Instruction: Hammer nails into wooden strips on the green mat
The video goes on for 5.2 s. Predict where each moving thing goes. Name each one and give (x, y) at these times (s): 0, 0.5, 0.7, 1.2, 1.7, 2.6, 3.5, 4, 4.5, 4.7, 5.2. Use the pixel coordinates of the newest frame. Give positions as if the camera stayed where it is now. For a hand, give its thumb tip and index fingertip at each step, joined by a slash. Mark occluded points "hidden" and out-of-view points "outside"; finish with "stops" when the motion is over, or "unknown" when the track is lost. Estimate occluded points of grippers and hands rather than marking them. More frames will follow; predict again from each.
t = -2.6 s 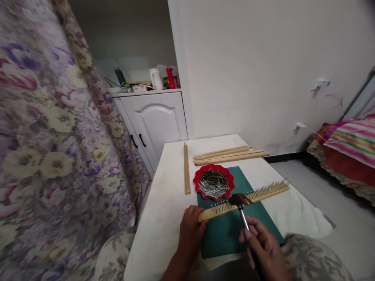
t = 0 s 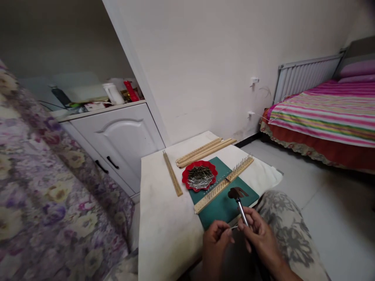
claw hammer with metal shaft: (244, 218) (241, 219) (242, 222) (241, 223) (234, 217) (217, 209) (228, 218) stops
steel nail: (234, 227) (219, 226) (204, 202) (205, 199) (207, 199) (206, 200) hidden hidden hidden hidden hidden
left hand: (230, 229)/(229, 232) (219, 220)/(219, 221) (205, 203)/(206, 205) (205, 199)/(207, 201) (206, 200)/(208, 202) (205, 203)/(208, 203) (196, 190)/(200, 191) (202, 183)/(203, 185) (200, 181)/(203, 183) (199, 183)/(203, 182) (196, 196)/(197, 198)
right hand: (237, 220)/(238, 212) (236, 221)/(235, 215) (238, 224)/(237, 219) (237, 225)/(235, 219) (233, 219)/(227, 214) (216, 213)/(211, 207) (227, 222)/(225, 222) (228, 220)/(225, 221) (228, 221)/(225, 222) stops

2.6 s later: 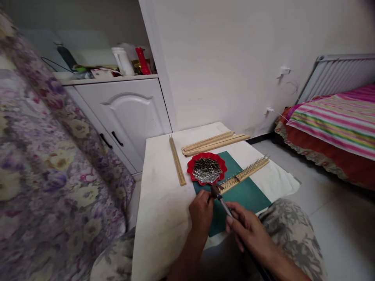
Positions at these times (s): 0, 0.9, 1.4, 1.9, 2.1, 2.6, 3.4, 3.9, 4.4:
claw hammer with metal shaft: (228, 212) (236, 221) (237, 221) (237, 222) (236, 222) (236, 224) (238, 224) (237, 220) (220, 206)
steel nail: hidden hidden hidden hidden hidden (199, 189) (205, 194) stops
left hand: (210, 198)/(214, 200) (203, 183)/(207, 185) (209, 176)/(209, 178) (207, 174)/(210, 176) (207, 177)/(211, 176) (202, 190)/(203, 192) (207, 193)/(209, 195) stops
right hand: (226, 216)/(220, 207) (236, 227)/(231, 224) (237, 225)/(231, 222) (237, 226)/(231, 224) (236, 227)/(231, 225) (236, 228)/(232, 225) (236, 227)/(232, 224) (237, 226)/(231, 222) (218, 209)/(214, 202)

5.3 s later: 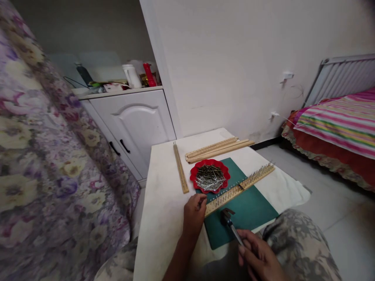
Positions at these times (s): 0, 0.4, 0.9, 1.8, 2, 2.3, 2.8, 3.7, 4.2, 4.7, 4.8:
claw hammer with metal shaft: (237, 236) (238, 234) (239, 234) (244, 232) (247, 233) (252, 233) (250, 232) (248, 232) (232, 227) (227, 223) (228, 224)
steel nail: hidden hidden hidden (216, 215) (235, 240) (239, 238) (211, 212) (211, 206) stops
left hand: (204, 200)/(208, 199) (207, 186)/(207, 187) (206, 185)/(208, 186) (210, 215)/(213, 219) (228, 238)/(231, 246) (238, 240)/(234, 234) (212, 214)/(212, 216) (210, 207)/(213, 208) stops
right hand: (237, 243)/(232, 238) (239, 241)/(233, 238) (240, 241)/(232, 237) (242, 239)/(237, 230) (241, 236)/(239, 228) (245, 236)/(244, 226) (247, 237)/(244, 227) (244, 238)/(242, 230) (227, 233)/(223, 222) stops

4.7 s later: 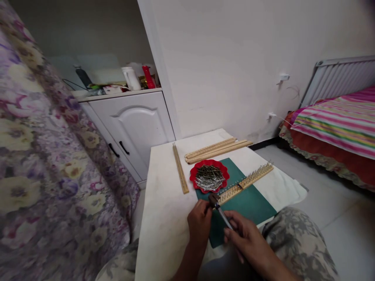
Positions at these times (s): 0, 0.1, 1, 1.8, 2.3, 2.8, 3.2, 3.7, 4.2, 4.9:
claw hammer with metal shaft: (227, 221) (228, 222) (240, 233) (240, 233) (239, 235) (239, 236) (239, 235) (239, 235) (239, 235) (236, 229)
steel nail: hidden hidden hidden hidden (200, 186) (200, 204) (200, 207) (200, 206) (205, 201) (207, 203)
left hand: (209, 208)/(212, 210) (210, 207)/(213, 209) (204, 185)/(206, 186) (206, 184)/(207, 185) (199, 188)/(201, 190) (199, 207)/(203, 210) (198, 209)/(201, 213) (198, 209)/(201, 213) (205, 202)/(208, 204) (207, 203)/(209, 205)
right hand: (223, 228)/(219, 217) (225, 229)/(221, 219) (239, 241)/(232, 237) (239, 241)/(232, 238) (237, 242)/(233, 239) (236, 244)/(232, 238) (236, 243)/(233, 240) (238, 244)/(233, 240) (237, 243)/(233, 238) (233, 238)/(228, 229)

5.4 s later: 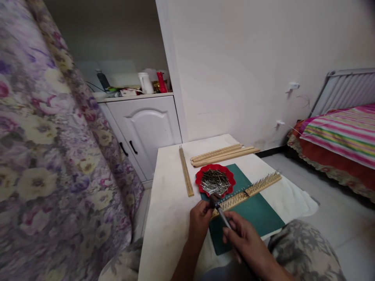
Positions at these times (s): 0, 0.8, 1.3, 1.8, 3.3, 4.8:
claw hammer with metal shaft: (226, 222) (243, 242) hidden hidden (244, 241) (228, 225)
left hand: (211, 209)/(214, 211) (204, 205)/(208, 203) (210, 188)/(212, 190) (212, 187)/(213, 189) (209, 213)/(212, 218) (212, 214)/(214, 218)
right hand: (222, 226)/(218, 217) (242, 251)/(236, 245) unknown

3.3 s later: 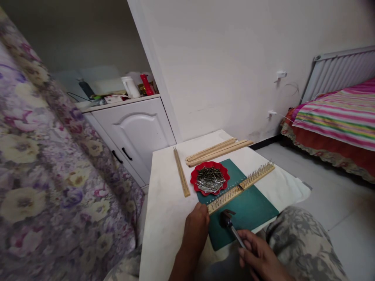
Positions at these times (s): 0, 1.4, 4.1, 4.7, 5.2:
claw hammer with metal shaft: (238, 237) (220, 223) (239, 238) (242, 229) (244, 234)
steel nail: hidden hidden (194, 196) (231, 240) (237, 249)
left hand: (204, 212)/(207, 217) (207, 213)/(209, 216) (196, 193)/(195, 195) (224, 234)/(223, 239) (234, 253)/(241, 257)
right hand: (236, 246)/(233, 243) (219, 232)/(215, 224) (237, 250)/(231, 243) (238, 236)/(237, 227) (240, 241)/(239, 231)

